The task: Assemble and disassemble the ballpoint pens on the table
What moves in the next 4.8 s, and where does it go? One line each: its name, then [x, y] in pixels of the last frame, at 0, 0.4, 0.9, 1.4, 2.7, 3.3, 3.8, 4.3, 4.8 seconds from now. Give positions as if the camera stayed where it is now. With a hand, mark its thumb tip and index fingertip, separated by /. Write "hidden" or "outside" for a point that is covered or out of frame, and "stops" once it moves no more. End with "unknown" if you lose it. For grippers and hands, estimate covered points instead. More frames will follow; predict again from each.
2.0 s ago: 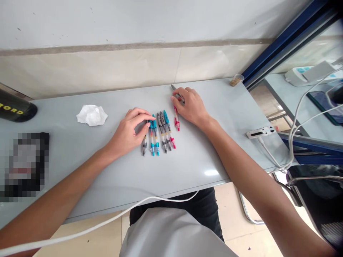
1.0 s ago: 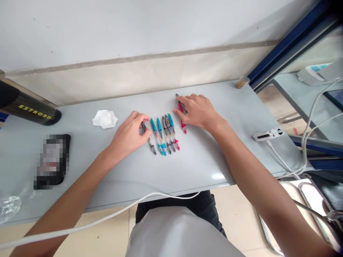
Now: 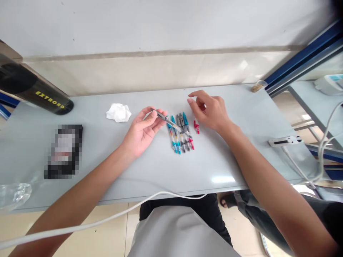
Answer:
left hand: [158, 112]/[153, 111] [160, 113]/[151, 111] [163, 115]/[160, 113] [162, 116]/[157, 119] [165, 117]/[156, 120] [165, 117]/[155, 120] [166, 117]/[160, 114] [167, 117]/[166, 123] [173, 127]/[165, 123]
right hand: [190, 100]/[189, 99] [176, 109]/[173, 116] [174, 123]/[177, 126] [173, 124]/[177, 129] [173, 126]/[177, 129] [172, 127]/[177, 128] [175, 124]/[178, 125] [176, 125]/[178, 129] [174, 126]/[175, 129]

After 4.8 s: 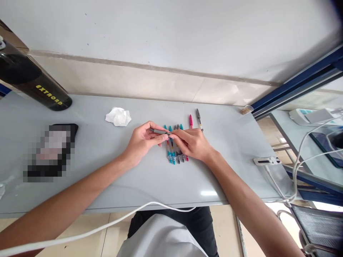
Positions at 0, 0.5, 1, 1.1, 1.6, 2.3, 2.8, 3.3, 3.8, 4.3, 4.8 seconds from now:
left hand: [171, 138]/[163, 133] [171, 137]/[168, 133] [170, 132]/[165, 136] [170, 132]/[165, 136] [171, 131]/[160, 141] [171, 134]/[168, 134] [173, 134]/[164, 140] [173, 135]/[165, 139] [174, 136]/[168, 135] [173, 133]/[162, 142] [175, 140]/[168, 131]

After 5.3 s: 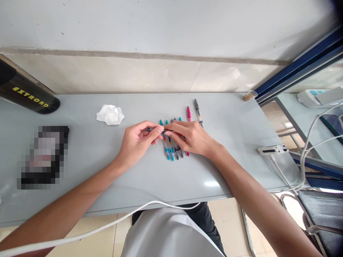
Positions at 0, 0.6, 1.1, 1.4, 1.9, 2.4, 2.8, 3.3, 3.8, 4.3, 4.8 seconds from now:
gray ballpoint pen: [165, 130] [159, 122] [159, 123] [158, 122] [159, 121] [160, 122] [159, 123] [162, 126] [165, 129] stops
left hand: [167, 128]/[163, 131] [148, 113]/[149, 123] [149, 116]/[151, 123] [151, 119]/[149, 123] [149, 118]/[147, 122] [149, 118]/[148, 121] [151, 118]/[150, 123] [160, 124]/[160, 126] [167, 129]/[165, 130] [171, 133]/[167, 131] [169, 135]/[167, 131]
right hand: [167, 134]/[166, 133] [176, 125]/[167, 123] [178, 125]/[167, 122] [176, 125]/[170, 124] [176, 125]/[173, 126] [179, 125]/[176, 127] [176, 126]/[174, 128] [174, 128]/[172, 128] [172, 131]/[170, 132] [170, 135]/[168, 134] [172, 134]/[174, 133]

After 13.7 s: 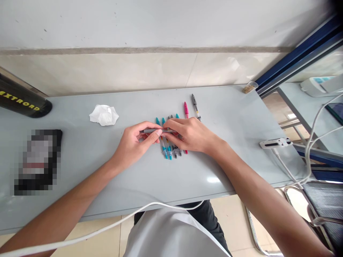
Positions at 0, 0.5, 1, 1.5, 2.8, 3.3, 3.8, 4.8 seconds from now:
gray ballpoint pen: [162, 131] [163, 130] [163, 130] [163, 131] [163, 131] [163, 130] [160, 129] [159, 121]
left hand: [166, 133]/[163, 131] [166, 133]/[163, 131] [165, 133]/[163, 131] [165, 133]/[163, 131] [165, 133]/[163, 131] [164, 130]/[162, 131] [162, 127]/[161, 131] [156, 123]/[156, 124]
right hand: [164, 134]/[167, 133] [164, 134]/[169, 135] [163, 134]/[170, 136] [163, 134]/[169, 134] [163, 134]/[170, 136] [164, 133]/[166, 134] [163, 131]/[168, 134] [169, 121]/[166, 121]

